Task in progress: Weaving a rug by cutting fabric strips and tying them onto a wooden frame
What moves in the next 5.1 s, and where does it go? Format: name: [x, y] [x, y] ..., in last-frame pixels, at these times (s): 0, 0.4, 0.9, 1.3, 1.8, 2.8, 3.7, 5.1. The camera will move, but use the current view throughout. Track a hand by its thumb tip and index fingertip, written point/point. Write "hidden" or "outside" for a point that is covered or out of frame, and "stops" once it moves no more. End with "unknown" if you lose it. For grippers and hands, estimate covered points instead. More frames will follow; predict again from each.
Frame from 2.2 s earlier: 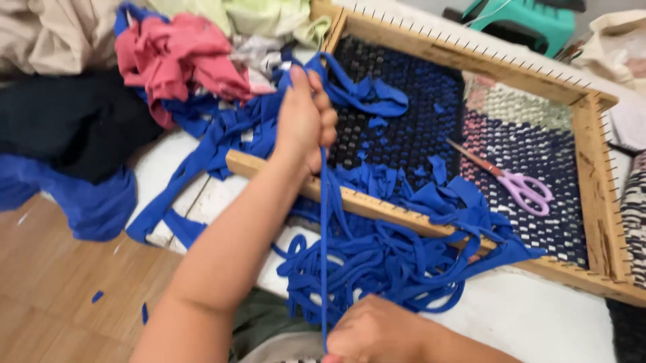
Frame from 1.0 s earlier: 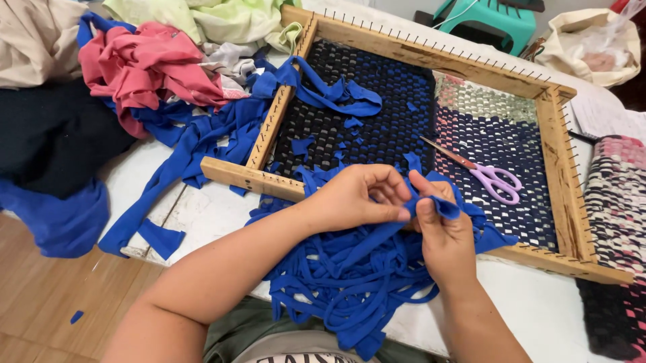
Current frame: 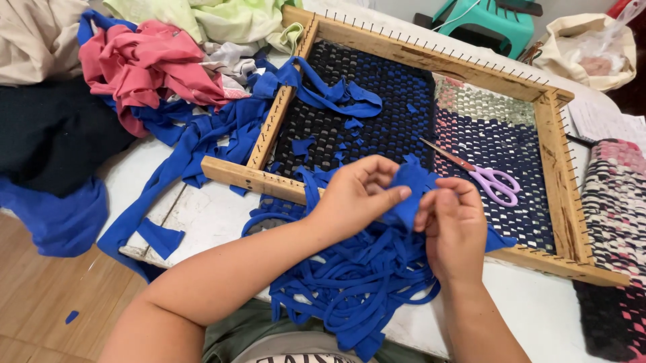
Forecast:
purple-handled scissors: [476, 170] [476, 170] [472, 168] [467, 171] [490, 151] [387, 210] [388, 206] [397, 201]
long coiled blue fabric strip: [412, 194] [412, 204] [396, 181] [366, 154] [361, 138] [359, 132] [364, 143] [359, 168]
left hand: [404, 195]/[402, 176] [393, 189]/[402, 175] [384, 171]/[398, 159] [369, 154]/[377, 110] [365, 139]/[366, 105] [365, 152]/[356, 83] [366, 151]/[360, 80] [356, 157]/[362, 93]
right hand: [442, 191]/[442, 182] [432, 192]/[429, 187] [497, 182]/[493, 173] [479, 196]/[495, 194] [491, 196]/[465, 186] [382, 248]/[376, 221] [382, 235]/[378, 224] [391, 241]/[392, 233]

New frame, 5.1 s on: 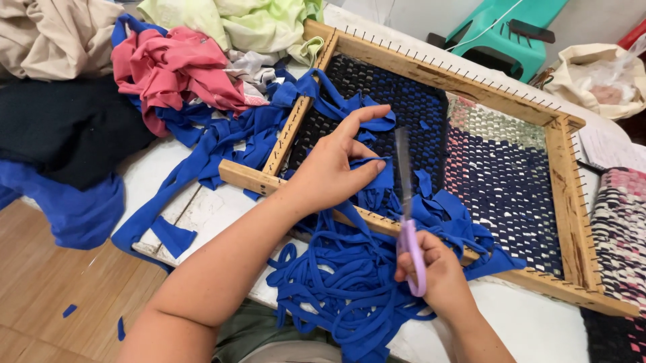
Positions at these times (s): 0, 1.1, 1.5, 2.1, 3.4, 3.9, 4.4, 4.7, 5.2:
purple-handled scissors: [408, 217] [397, 231] [400, 228] [402, 226] [403, 224] [434, 210] [474, 174] [493, 180] [493, 180]
long coiled blue fabric strip: [376, 182] [387, 151] [390, 156] [395, 158] [403, 166] [408, 180] [406, 187] [421, 212] [504, 292]
left hand: [373, 170]/[383, 108] [388, 169]/[392, 112] [391, 183]/[392, 109] [389, 167]/[387, 113] [396, 181]/[395, 126] [403, 191]/[393, 119] [404, 193]/[417, 148] [414, 227]/[433, 189] [426, 358]/outside
right hand: [400, 256]/[401, 248] [382, 281]/[380, 244] [387, 266]/[386, 246] [395, 261]/[385, 233] [388, 255]/[387, 243] [417, 244]/[411, 233] [483, 176]/[470, 182] [447, 200]/[432, 199] [615, 205]/[607, 207]

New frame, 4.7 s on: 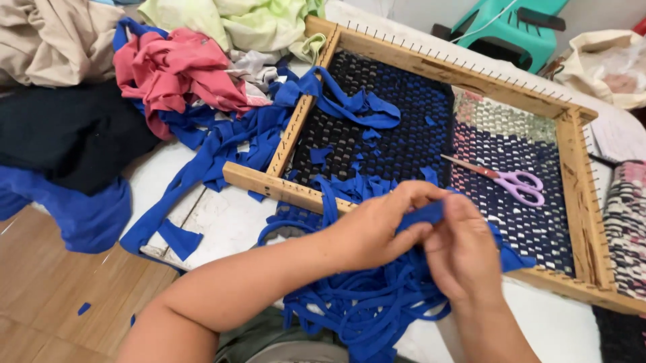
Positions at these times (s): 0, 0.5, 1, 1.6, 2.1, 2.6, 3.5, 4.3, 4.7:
long coiled blue fabric strip: [426, 214] [514, 292] [464, 202] [455, 207] [467, 230] [509, 252] [454, 212] stops
wide blue fabric strip: [360, 110] [360, 110] [369, 112] [352, 114] [349, 176] [468, 150] [291, 112] [313, 87] [250, 109]
tangled bunch of blue fabric strips: [227, 143] [227, 143] [227, 143] [227, 143] [227, 143] [227, 143] [227, 150] [207, 160] [209, 53]
left hand: [420, 231]/[439, 191] [434, 362]/outside [399, 155]/[392, 168] [445, 157]/[441, 158] [452, 229]/[480, 200] [343, 106]/[338, 108] [308, 145]/[310, 138] [296, 105]/[309, 87] outside
right hand: [453, 201]/[437, 200] [630, 200]/[621, 202] [451, 195]/[465, 177] [439, 198]/[437, 185] [475, 203]/[471, 185] [624, 194]/[623, 191] [436, 207]/[454, 182] [437, 211]/[455, 179] [436, 213]/[451, 180]

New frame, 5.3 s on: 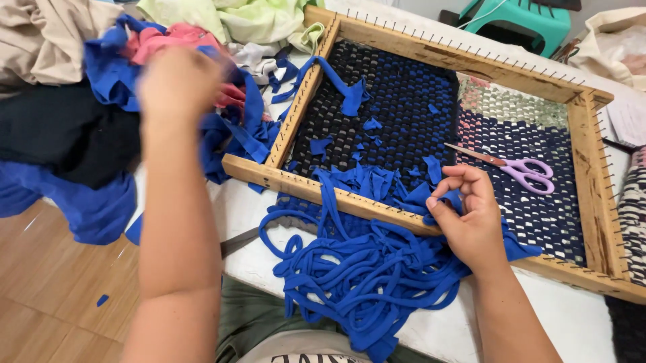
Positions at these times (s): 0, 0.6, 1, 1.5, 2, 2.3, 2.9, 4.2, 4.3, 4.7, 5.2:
long coiled blue fabric strip: [449, 205] [448, 207] [450, 205] [447, 205] [446, 207] [446, 205] [450, 202] [457, 210] [453, 212] [449, 214] [441, 223]
wide blue fabric strip: [247, 141] [306, 72] [369, 116] [354, 133] [349, 134] [341, 119] [398, 95] [386, 114] [380, 117] [416, 58] [472, 163]
tangled bunch of blue fabric strips: [131, 71] [135, 96] [135, 96] [116, 71] [152, 93] stops
left hand: [220, 66]/[203, 80] [290, 5]/[300, 16] [340, 123]/[332, 109] [189, 75]/[187, 57] [258, 158]/[257, 125] [258, 79]/[255, 73] [386, 51]/[405, 8] [385, 129]/[381, 109] [368, 129]/[365, 121] [421, 25]/[431, 28] [498, 124]/[493, 85]
right hand: [432, 205]/[446, 171] [430, 202]/[445, 171] [431, 202]/[445, 173] [430, 207]/[444, 173] [430, 206]/[443, 173] [429, 206]/[443, 173] [431, 207]/[443, 173] [463, 179]/[480, 160] [461, 181]/[477, 160] [456, 188]/[470, 158] [439, 196]/[435, 190]

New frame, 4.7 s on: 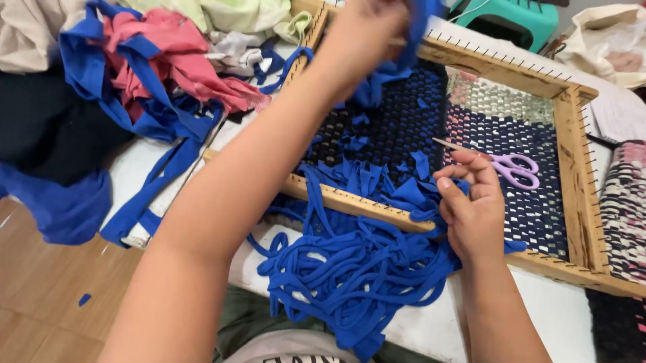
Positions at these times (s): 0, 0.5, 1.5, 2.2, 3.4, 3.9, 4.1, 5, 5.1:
purple-handled scissors: [497, 162] [497, 162] [497, 162] [497, 162] [497, 162] [492, 161] [489, 162] [408, 107] [407, 98]
long coiled blue fabric strip: [436, 210] [428, 219] [441, 215] [440, 215] [436, 210] [351, 275] stops
wide blue fabric strip: [404, 50] [459, 158] [421, 102] [435, 162] [407, 126] [375, 115] [373, 119] [375, 109] [369, 104]
left hand: [408, 15]/[419, 18] [484, 118]/[480, 78] [376, 38]/outside [426, 146]/[432, 144] [405, 139]/[404, 111] [373, 126]/[375, 86] [364, 143]/[372, 85] [381, 133]/[377, 89] [377, 128]/[375, 86]
right hand: [444, 183]/[457, 153] [426, 192]/[423, 185] [459, 169]/[466, 156] [477, 164]/[456, 157] [411, 193]/[417, 190] [515, 173]/[514, 168] [509, 174]/[509, 171] [398, 148]/[411, 140] [396, 143]/[402, 140]

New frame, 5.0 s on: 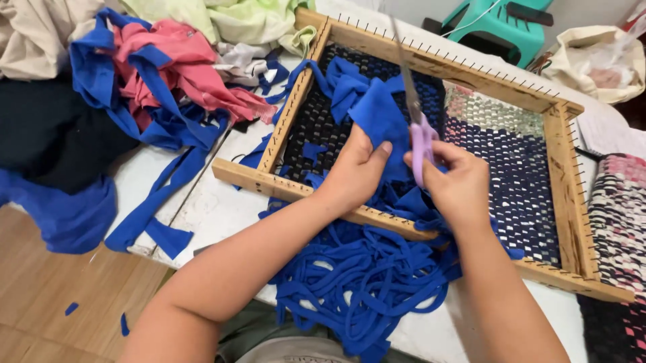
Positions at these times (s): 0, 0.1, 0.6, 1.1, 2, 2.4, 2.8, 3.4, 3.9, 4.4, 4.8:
purple-handled scissors: [417, 119] [416, 111] [440, 111] [398, 140] [379, 229] [384, 222] [386, 213] [387, 212] [389, 211] [386, 212] [393, 212]
wide blue fabric strip: [382, 119] [376, 114] [392, 134] [387, 130] [356, 77] [365, 86] [370, 99] [368, 101] [370, 103] [367, 96] [379, 113]
left hand: [389, 143]/[386, 100] [385, 138]/[384, 98] [398, 148]/[385, 155] [393, 128]/[398, 131] [370, 114]/[358, 57] [378, 134]/[371, 68] [378, 144]/[377, 90] [376, 149]/[376, 92] [376, 155]/[378, 103] [375, 137]/[375, 101] [383, 161]/[387, 113]
right hand: [404, 158]/[416, 150] [402, 153]/[407, 150] [409, 156]/[419, 147] [379, 176]/[390, 159] [377, 258]/[362, 274] [376, 254]/[364, 263] [375, 244]/[370, 261] [377, 240]/[374, 262] stops

